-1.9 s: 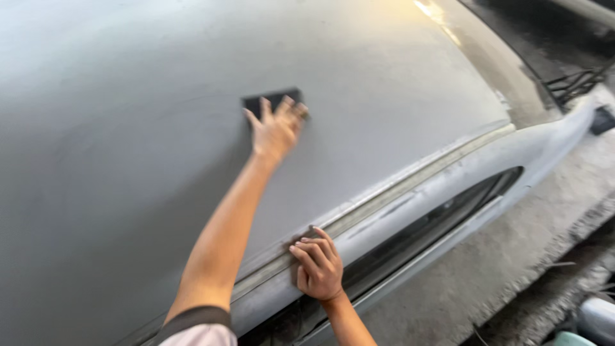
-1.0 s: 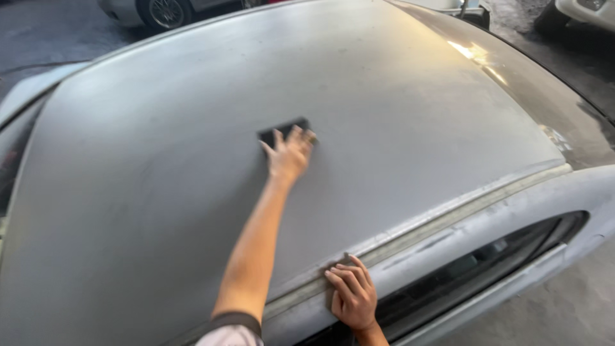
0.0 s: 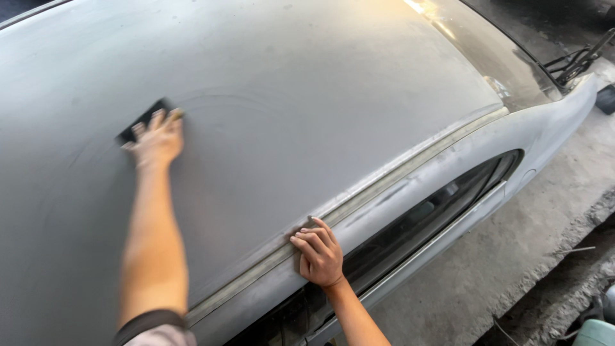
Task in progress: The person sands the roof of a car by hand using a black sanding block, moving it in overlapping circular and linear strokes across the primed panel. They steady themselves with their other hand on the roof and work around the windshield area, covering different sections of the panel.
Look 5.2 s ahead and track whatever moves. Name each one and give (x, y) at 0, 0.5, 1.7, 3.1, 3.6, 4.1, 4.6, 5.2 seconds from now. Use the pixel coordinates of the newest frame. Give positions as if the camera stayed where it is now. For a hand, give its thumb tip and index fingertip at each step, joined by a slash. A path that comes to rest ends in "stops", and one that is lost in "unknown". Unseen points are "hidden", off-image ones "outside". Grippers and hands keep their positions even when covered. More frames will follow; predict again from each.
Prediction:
black sandpaper sheet: (149, 126) (236, 209) (264, 223) (346, 168) (329, 103) (237, 187) (346, 160) (387, 104)
left hand: (179, 122)/(174, 109) (268, 220)/(264, 200) (252, 282)/(257, 260) (268, 289)/(277, 269) (266, 290)/(279, 267) (263, 285)/(275, 263) stops
right hand: (306, 248)/(293, 239) (288, 229)/(284, 212) (277, 245)/(248, 231) (342, 189)/(331, 168) (322, 118)/(315, 102) (250, 211)/(228, 198) (348, 178)/(333, 161) (375, 117)/(376, 98)

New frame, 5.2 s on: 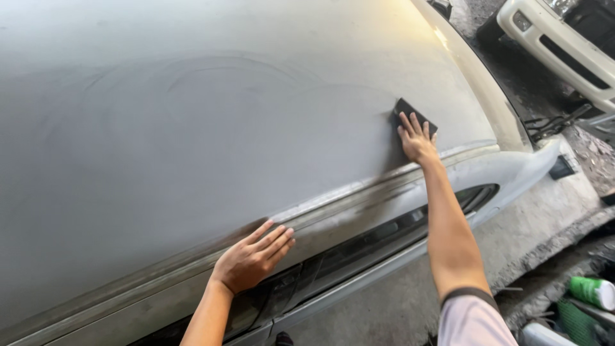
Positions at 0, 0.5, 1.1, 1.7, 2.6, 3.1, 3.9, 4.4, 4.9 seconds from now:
black sandpaper sheet: (413, 120) (284, 113) (289, 158) (374, 159) (300, 178) (416, 111) (425, 123) (263, 109) (368, 167)
right hand: (400, 128)/(404, 112) (284, 137)/(273, 117) (290, 185)/(278, 163) (370, 181)/(363, 159) (303, 213)/(290, 189) (401, 119)/(406, 100) (412, 132)/(415, 114) (263, 133)/(252, 112) (367, 188)/(355, 166)

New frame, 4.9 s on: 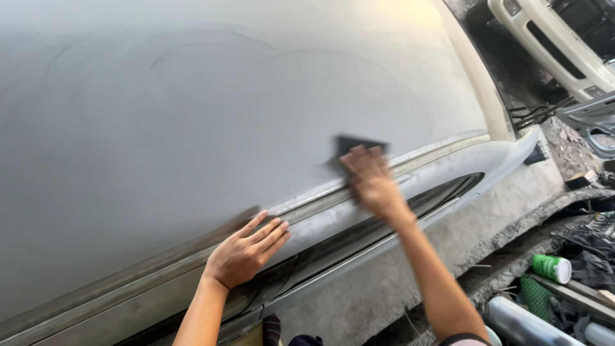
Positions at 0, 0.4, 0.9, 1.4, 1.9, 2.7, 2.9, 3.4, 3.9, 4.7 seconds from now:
black sandpaper sheet: (359, 157) (263, 63) (338, 161) (368, 58) (251, 158) (272, 178) (318, 110) (468, 148) (435, 159) (493, 157)
right hand: (357, 179)/(346, 156) (261, 85)/(250, 65) (330, 189)/(324, 163) (347, 59)/(352, 44) (248, 192)/(236, 164) (281, 212)/(263, 190) (313, 134)/(302, 112) (474, 152)/(476, 143) (433, 178)/(437, 160) (485, 169)/(495, 158)

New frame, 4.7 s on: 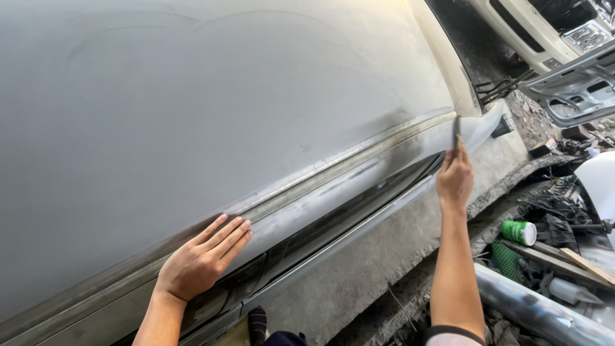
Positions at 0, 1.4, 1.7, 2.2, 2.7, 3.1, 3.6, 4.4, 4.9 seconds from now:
black sandpaper sheet: (456, 136) (392, 165) (340, 158) (337, 152) (360, 143) (342, 128) (314, 157) (273, 142) (250, 167)
right hand: (450, 148)/(458, 137) (385, 188)/(381, 164) (349, 176)/(318, 156) (346, 170)/(315, 152) (361, 157)/(342, 136) (343, 141)/(330, 120) (312, 178)/(296, 154) (274, 165)/(270, 138) (244, 198)/(240, 167)

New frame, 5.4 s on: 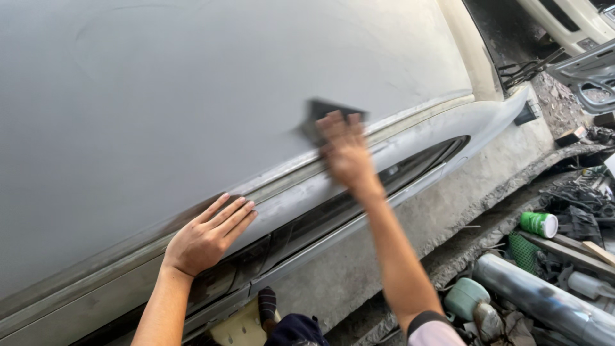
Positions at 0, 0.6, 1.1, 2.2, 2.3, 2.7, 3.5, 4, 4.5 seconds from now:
black sandpaper sheet: (333, 124) (364, 111) (382, 76) (254, 119) (319, 85) (273, 145) (271, 85) (279, 139) (370, 96)
right hand: (326, 142)/(319, 116) (355, 126)/(350, 99) (369, 89)/(371, 66) (260, 147)/(247, 124) (315, 103)/(305, 79) (275, 180)/(267, 150) (271, 109)/(264, 83) (283, 171)/(272, 142) (360, 117)/(359, 96)

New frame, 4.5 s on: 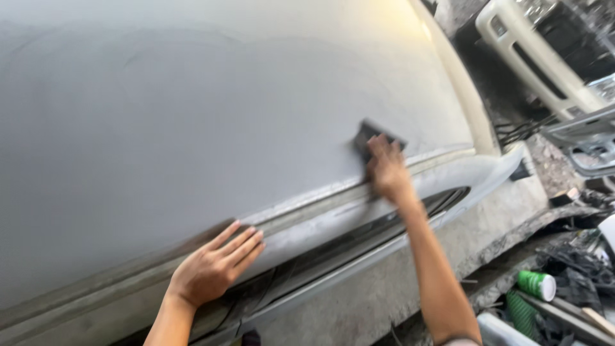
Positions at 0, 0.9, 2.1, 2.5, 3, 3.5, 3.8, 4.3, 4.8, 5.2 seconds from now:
black sandpaper sheet: (379, 143) (293, 165) (361, 138) (289, 78) (293, 159) (279, 154) (270, 151) (361, 122) (296, 75) (346, 159)
left hand: (244, 261)/(263, 243) (244, 259)/(261, 243) (245, 248)/(259, 239) (246, 255)/(261, 239) (248, 252)/(261, 238) (247, 249)/(261, 231) (248, 249)/(260, 237) (249, 246)/(266, 233) (245, 252)/(264, 232) (245, 252)/(266, 234)
right hand: (369, 162)/(369, 142) (295, 192)/(289, 164) (352, 154)/(350, 143) (280, 110)/(274, 85) (289, 179)/(278, 150) (303, 133)/(301, 109) (275, 174)/(261, 147) (344, 138)/(342, 118) (288, 95)/(285, 75) (341, 181)/(337, 156)

